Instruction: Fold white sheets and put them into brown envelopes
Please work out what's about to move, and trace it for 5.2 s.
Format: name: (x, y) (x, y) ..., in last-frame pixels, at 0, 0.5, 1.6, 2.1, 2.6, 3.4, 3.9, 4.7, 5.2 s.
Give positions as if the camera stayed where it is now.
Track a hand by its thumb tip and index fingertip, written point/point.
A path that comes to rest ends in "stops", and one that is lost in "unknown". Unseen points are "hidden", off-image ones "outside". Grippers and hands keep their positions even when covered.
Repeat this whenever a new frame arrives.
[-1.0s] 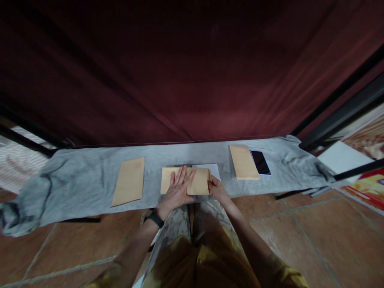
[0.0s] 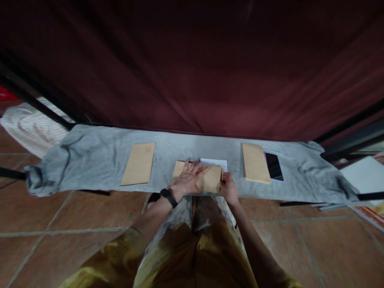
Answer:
brown envelope: (197, 177) (198, 178) (196, 181) (199, 179) (197, 177) (185, 172) (181, 170) (181, 170) (186, 169)
folded white sheet: (215, 165) (215, 165) (215, 165) (215, 165) (215, 165) (214, 168) (216, 169) (217, 176) (217, 173)
left hand: (199, 193)/(208, 169) (203, 185)/(214, 171) (198, 193)/(210, 174) (197, 192)/(209, 173) (193, 190)/(203, 167) (185, 184)/(187, 159) (179, 183)/(181, 157) (179, 182)/(184, 159) (183, 182)/(189, 159)
right hand: (220, 180)/(221, 177) (223, 180)/(225, 183) (212, 185)/(212, 180) unknown

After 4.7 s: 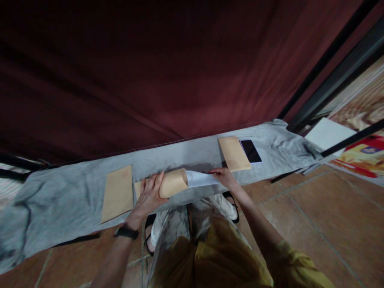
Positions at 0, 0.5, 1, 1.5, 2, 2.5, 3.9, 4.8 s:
brown envelope: (163, 185) (168, 182) (173, 182) (175, 181) (177, 182) (178, 175) (189, 166) (188, 164)
left hand: (165, 197)/(162, 173) (170, 196)/(169, 171) (174, 196)/(175, 171) (175, 196)/(176, 170) (176, 196)/(177, 170) (180, 191)/(180, 169) (188, 188)/(192, 180) (189, 185)/(192, 183)
right hand: (213, 175)/(208, 175) (204, 173)/(205, 179) unknown

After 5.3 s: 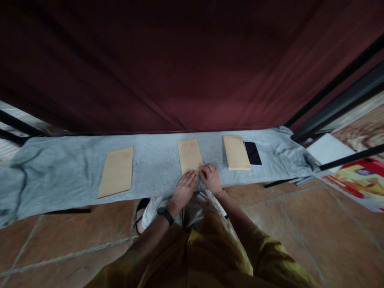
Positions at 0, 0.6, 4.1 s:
right hand: (202, 172)/(200, 171) (194, 185)/(193, 174) (198, 179)/(197, 169)

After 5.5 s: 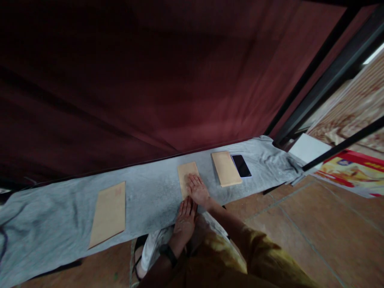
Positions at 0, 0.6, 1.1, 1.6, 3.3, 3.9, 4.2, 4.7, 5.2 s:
brown envelope: (190, 180) (191, 182) (191, 182) (191, 180) (226, 167) stops
left hand: (193, 216)/(196, 202) (191, 220)/(188, 204) (185, 206)/(187, 205) (185, 206)/(186, 202) (223, 182)/(220, 178) (223, 184)/(223, 181) (225, 185)/(223, 179) (191, 199)/(191, 191) (172, 211)/(172, 202)
right hand: (186, 190)/(186, 182) (202, 212)/(201, 198) (204, 198)/(205, 194) unknown

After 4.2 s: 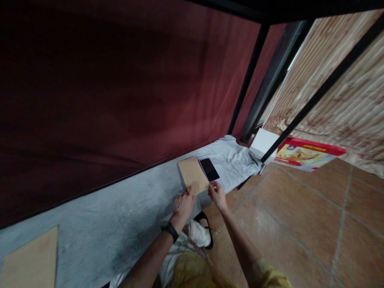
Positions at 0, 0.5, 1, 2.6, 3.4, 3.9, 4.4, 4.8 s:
brown envelope: (30, 262) (30, 262) (30, 262) hidden (113, 244) (116, 237) (116, 241) (108, 253)
left hand: (193, 196)/(191, 189) (155, 225)/(155, 214) (130, 249)/(131, 235) unknown
right hand: (210, 184)/(209, 184) (187, 210)/(182, 203) (170, 178)/(172, 180) (161, 223)/(153, 213) (160, 216)/(154, 208) (157, 218)/(155, 211) (158, 212)/(156, 212) (154, 211)/(154, 211)

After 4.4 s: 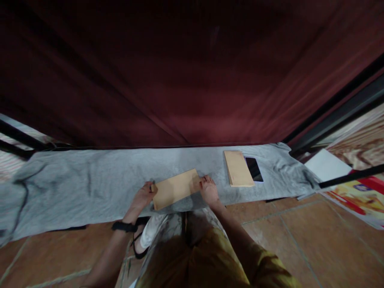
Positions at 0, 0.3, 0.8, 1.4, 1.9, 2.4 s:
brown envelope: (176, 189) (176, 193) (163, 165) (170, 175) stops
right hand: (202, 184)/(199, 183) (200, 181)/(199, 181) (191, 177)/(190, 178) (185, 184)/(184, 182) (189, 183)/(186, 180) (194, 180)/(191, 176)

